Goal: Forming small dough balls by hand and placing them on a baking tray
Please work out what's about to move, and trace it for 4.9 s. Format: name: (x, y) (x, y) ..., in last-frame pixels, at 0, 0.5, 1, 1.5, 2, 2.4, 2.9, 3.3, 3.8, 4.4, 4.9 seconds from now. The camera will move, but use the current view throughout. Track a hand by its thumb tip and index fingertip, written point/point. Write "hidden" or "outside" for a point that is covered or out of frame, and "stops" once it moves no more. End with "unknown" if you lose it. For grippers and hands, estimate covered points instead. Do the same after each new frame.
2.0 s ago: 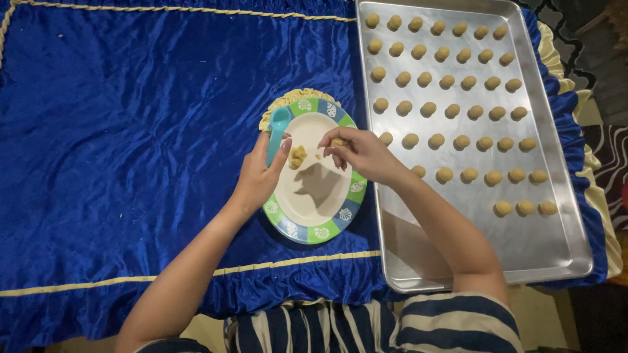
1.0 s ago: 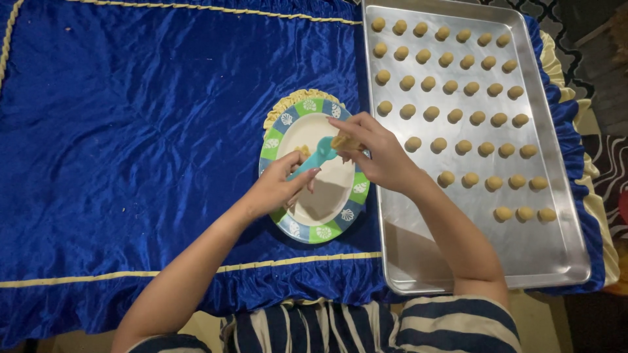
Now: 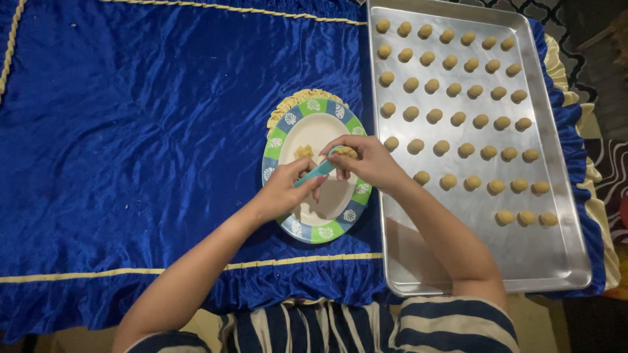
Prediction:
turquoise measuring spoon: (319, 171) (318, 170) (313, 165) (317, 169) (313, 163) (328, 178) (327, 183) (327, 177) (327, 194) stops
small piece of yellow dough: (344, 153) (336, 155) (334, 146) (340, 149) (329, 146) (366, 126) (364, 133) (379, 151) (398, 174) hidden hidden
left hand: (322, 177)/(321, 182) (324, 175)/(322, 179) (320, 169)/(319, 172) (325, 174)/(322, 179) (320, 169)/(318, 173) (323, 189)/(322, 184) (324, 194)/(317, 180) (336, 182)/(327, 164) (352, 148)/(373, 119) (370, 121)/(382, 107) (333, 126)/(368, 118)
right hand: (333, 155)/(325, 149) (335, 144)/(326, 142) (327, 158)/(326, 125) (328, 159)/(327, 136) (328, 154)/(324, 138) (376, 115)/(360, 105) (378, 110)/(356, 127) (375, 183)/(370, 188) (399, 182)/(386, 161) (354, 152)/(343, 118) (346, 200)/(352, 121)

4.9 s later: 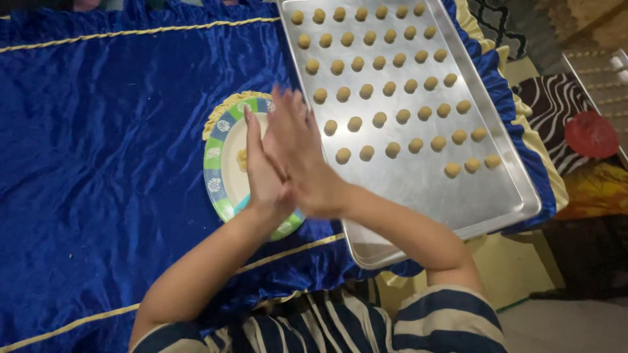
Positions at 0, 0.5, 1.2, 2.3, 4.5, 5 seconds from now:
left hand: (256, 124)/(295, 108) (295, 211)/(288, 157) (322, 146)/(314, 111) (315, 141)/(315, 110) (338, 179)/(342, 128) (295, 153)/(314, 115)
right hand: (281, 196)/(266, 116) (284, 201)/(263, 130) (276, 240)/(240, 166) (275, 244)/(235, 185) (282, 200)/(253, 142) (280, 169)/(266, 126)

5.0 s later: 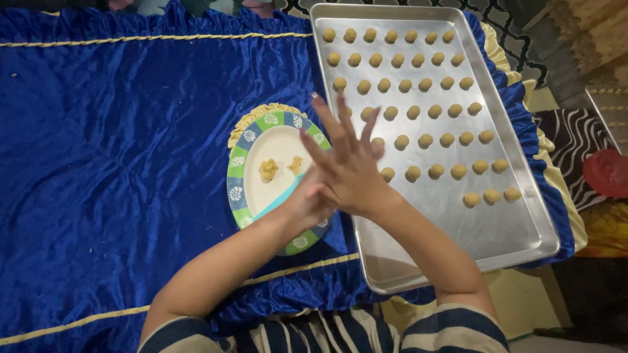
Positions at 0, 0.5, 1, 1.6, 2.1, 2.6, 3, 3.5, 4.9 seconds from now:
small piece of yellow dough: hidden (321, 148) (332, 149) (338, 153) (334, 152) (330, 149) (333, 149) (330, 153) (335, 149)
left hand: (319, 164)/(340, 129) (314, 118)/(340, 112) (335, 149)/(342, 126) (336, 150)/(346, 126) (328, 148)/(345, 125) (329, 151)/(338, 128) (329, 148)/(337, 127) (332, 152)/(340, 128) (327, 146)/(341, 128)
right hand: (303, 178)/(295, 136) (313, 153)/(313, 128) (320, 154)/(331, 122) (322, 152)/(330, 130) (321, 156)/(334, 128) (322, 154)/(329, 131) (319, 156)/(329, 128) (322, 154)/(325, 139) (320, 169)/(324, 113)

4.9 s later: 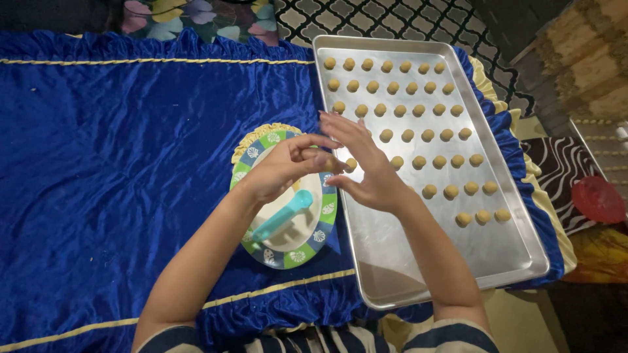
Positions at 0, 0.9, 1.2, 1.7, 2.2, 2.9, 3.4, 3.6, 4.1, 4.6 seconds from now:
turquoise measuring spoon: (282, 216) (282, 216) (282, 216) (282, 216) (282, 216) (282, 216) (292, 205) (272, 188) (251, 167) (281, 190)
small piece of yellow dough: (332, 163) (458, 198) (443, 207) stops
small piece of yellow dough: hidden (266, 181) (266, 181) (266, 181) (266, 181) (266, 181) (266, 181) (266, 181) (283, 182) (302, 172)
left hand: (325, 159)/(337, 143) (390, 213)/(397, 197) (391, 217)/(397, 206) (401, 221)/(406, 214) (402, 226)/(409, 220) (308, 189)/(308, 176) (284, 219)/(274, 209) (255, 206)/(257, 196) (244, 176)/(249, 177) (277, 193)/(283, 195)
right hand: (318, 180)/(322, 128) (462, 201)/(465, 187) (451, 206)/(452, 195) (495, 204)/(487, 186) (484, 209)/(466, 190) (404, 182)/(398, 161) (289, 172)/(283, 163) (282, 177)/(268, 163) (277, 183)/(271, 172) (290, 177)/(285, 158)

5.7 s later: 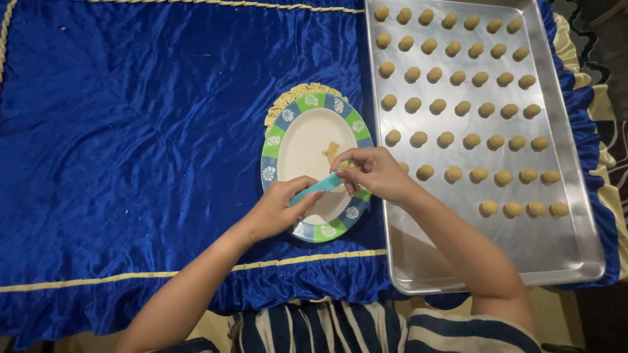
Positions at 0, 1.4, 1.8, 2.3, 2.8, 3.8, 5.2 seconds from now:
turquoise measuring spoon: (319, 187) (316, 173) (306, 160) (318, 179) (316, 176) (318, 176) (313, 178)
small piece of yellow dough: (347, 167) (339, 157) (326, 140) (342, 159) stops
left hand: (316, 192)/(323, 194) (310, 183)/(318, 184) (300, 170)/(307, 170) (313, 189)/(319, 189) (310, 186)/(319, 187) stops
right hand: (340, 171)/(332, 165) (359, 131)/(333, 140) (348, 140)/(340, 124) (329, 170)/(327, 153) (333, 170)/(328, 138) (346, 139)/(339, 143) (327, 166)/(325, 152)

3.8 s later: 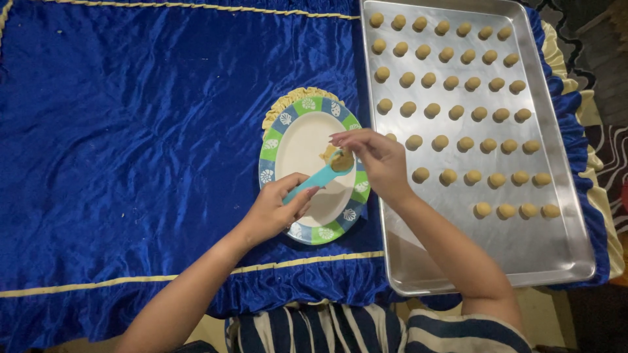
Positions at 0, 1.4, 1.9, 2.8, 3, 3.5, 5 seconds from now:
turquoise measuring spoon: (319, 177) (315, 180) (311, 171) (310, 173) (312, 170) (296, 156) (306, 178)
small piece of yellow dough: (341, 161) (339, 161) (333, 150) (332, 153) (329, 156) (360, 131) (365, 142)
left hand: (310, 186)/(318, 189) (311, 187)/(318, 189) (304, 182)/(312, 185) (305, 181)/(313, 183) (305, 181)/(313, 181) (291, 167)/(291, 165) (309, 133)/(310, 96)
right hand: (347, 141)/(340, 146) (328, 168)/(327, 154) (327, 165)/(330, 128) (327, 163)/(324, 139) (327, 163)/(324, 151) (368, 128)/(355, 117) (359, 148)/(352, 127)

